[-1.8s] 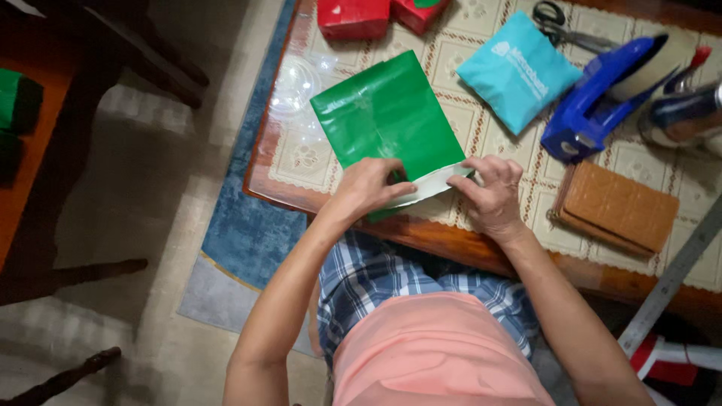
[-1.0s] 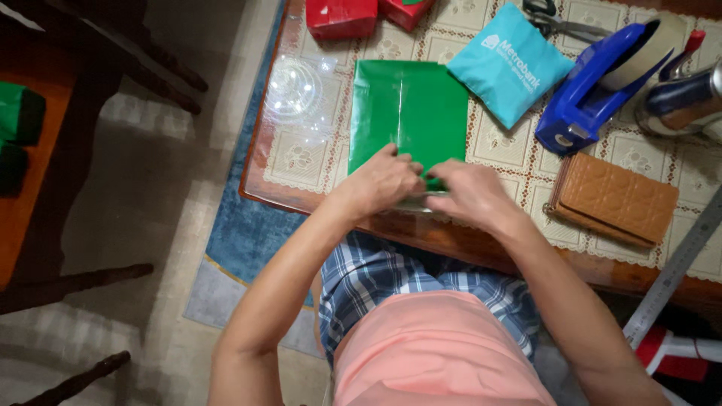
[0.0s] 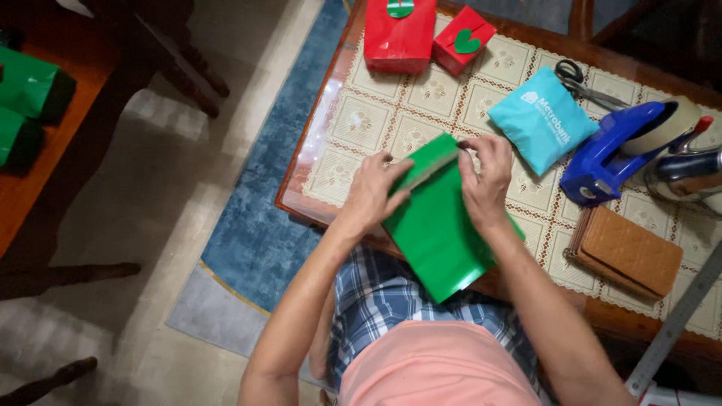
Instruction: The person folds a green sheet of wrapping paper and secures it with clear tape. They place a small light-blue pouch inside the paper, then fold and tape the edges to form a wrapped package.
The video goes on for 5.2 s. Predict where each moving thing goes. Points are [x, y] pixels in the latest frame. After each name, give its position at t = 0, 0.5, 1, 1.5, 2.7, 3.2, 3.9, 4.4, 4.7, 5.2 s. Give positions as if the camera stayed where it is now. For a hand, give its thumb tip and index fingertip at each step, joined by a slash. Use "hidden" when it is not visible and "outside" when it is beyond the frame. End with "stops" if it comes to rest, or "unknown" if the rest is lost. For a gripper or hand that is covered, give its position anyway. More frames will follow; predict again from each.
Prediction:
green wrapping paper: [449, 219] [448, 209] [441, 211] [443, 211] [445, 219] [453, 215] [486, 194] [474, 189] [475, 190] [470, 184]
left hand: [405, 192]/[409, 159] [413, 200]/[405, 167] [413, 196]/[408, 163] [397, 185]/[391, 173] [397, 197]/[390, 172] [400, 192]/[391, 175] [411, 194]/[418, 179] [398, 177]/[410, 146] [411, 181]/[418, 141] [399, 182]/[408, 159]
right hand: [455, 155]/[459, 145] [408, 152]/[414, 149] [453, 136]/[459, 133] [423, 145]/[424, 138] [415, 160]/[421, 155] [479, 132]/[484, 130] [437, 188]/[427, 183] [425, 179]/[428, 151] [422, 182]/[429, 144] [428, 177]/[427, 159]

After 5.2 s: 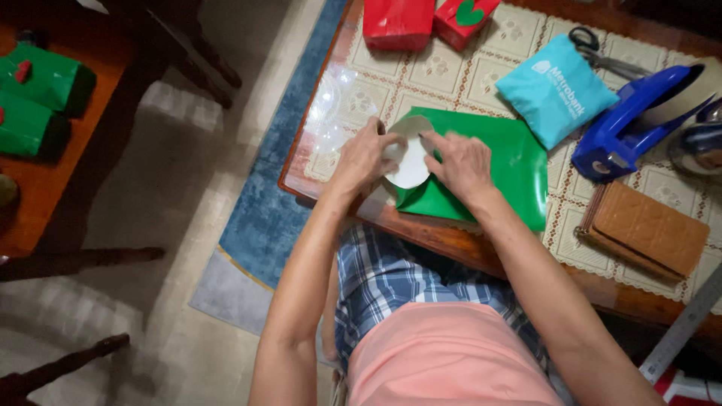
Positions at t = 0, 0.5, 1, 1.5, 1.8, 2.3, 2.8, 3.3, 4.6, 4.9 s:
green wrapping paper: [472, 167] [470, 169] [464, 171] [461, 165] [463, 163] [460, 165] [459, 168] [457, 170] [454, 195] [439, 196]
left hand: [395, 168]/[403, 143] [383, 205]/[395, 200] [379, 209]/[388, 198] [376, 195]/[380, 186] [373, 196]/[375, 187] [375, 192]/[372, 182] [405, 242]/[395, 208] [405, 249]/[397, 213] [375, 213]/[371, 193] [369, 162]/[370, 157]
right hand: [425, 162]/[424, 141] [419, 210]/[402, 201] [407, 222]/[400, 207] [397, 213]/[402, 197] [401, 207]/[404, 196] [404, 202]/[415, 197] [404, 203]/[416, 197] [405, 208]/[420, 191] [433, 190]/[431, 178] [452, 172]/[481, 153]

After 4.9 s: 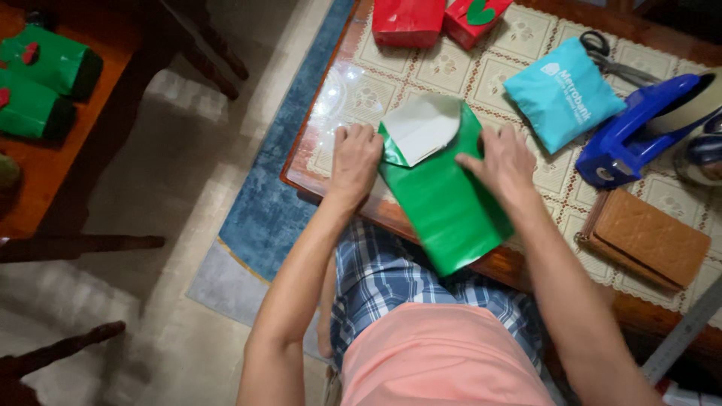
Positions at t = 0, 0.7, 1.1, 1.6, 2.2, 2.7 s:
green wrapping paper: [444, 186] [395, 200] [401, 197] [388, 171] [375, 145] [376, 145]
left hand: [377, 152]/[378, 147] [437, 174]/[436, 165] [435, 176]/[432, 158] [428, 163]/[430, 155] [445, 164]/[452, 132] [442, 161]/[449, 130]
right hand: [458, 163]/[486, 144] [452, 139]/[452, 135] [437, 137]/[446, 127] [459, 151]/[459, 145] [460, 140]/[467, 131] [474, 175]/[478, 152]

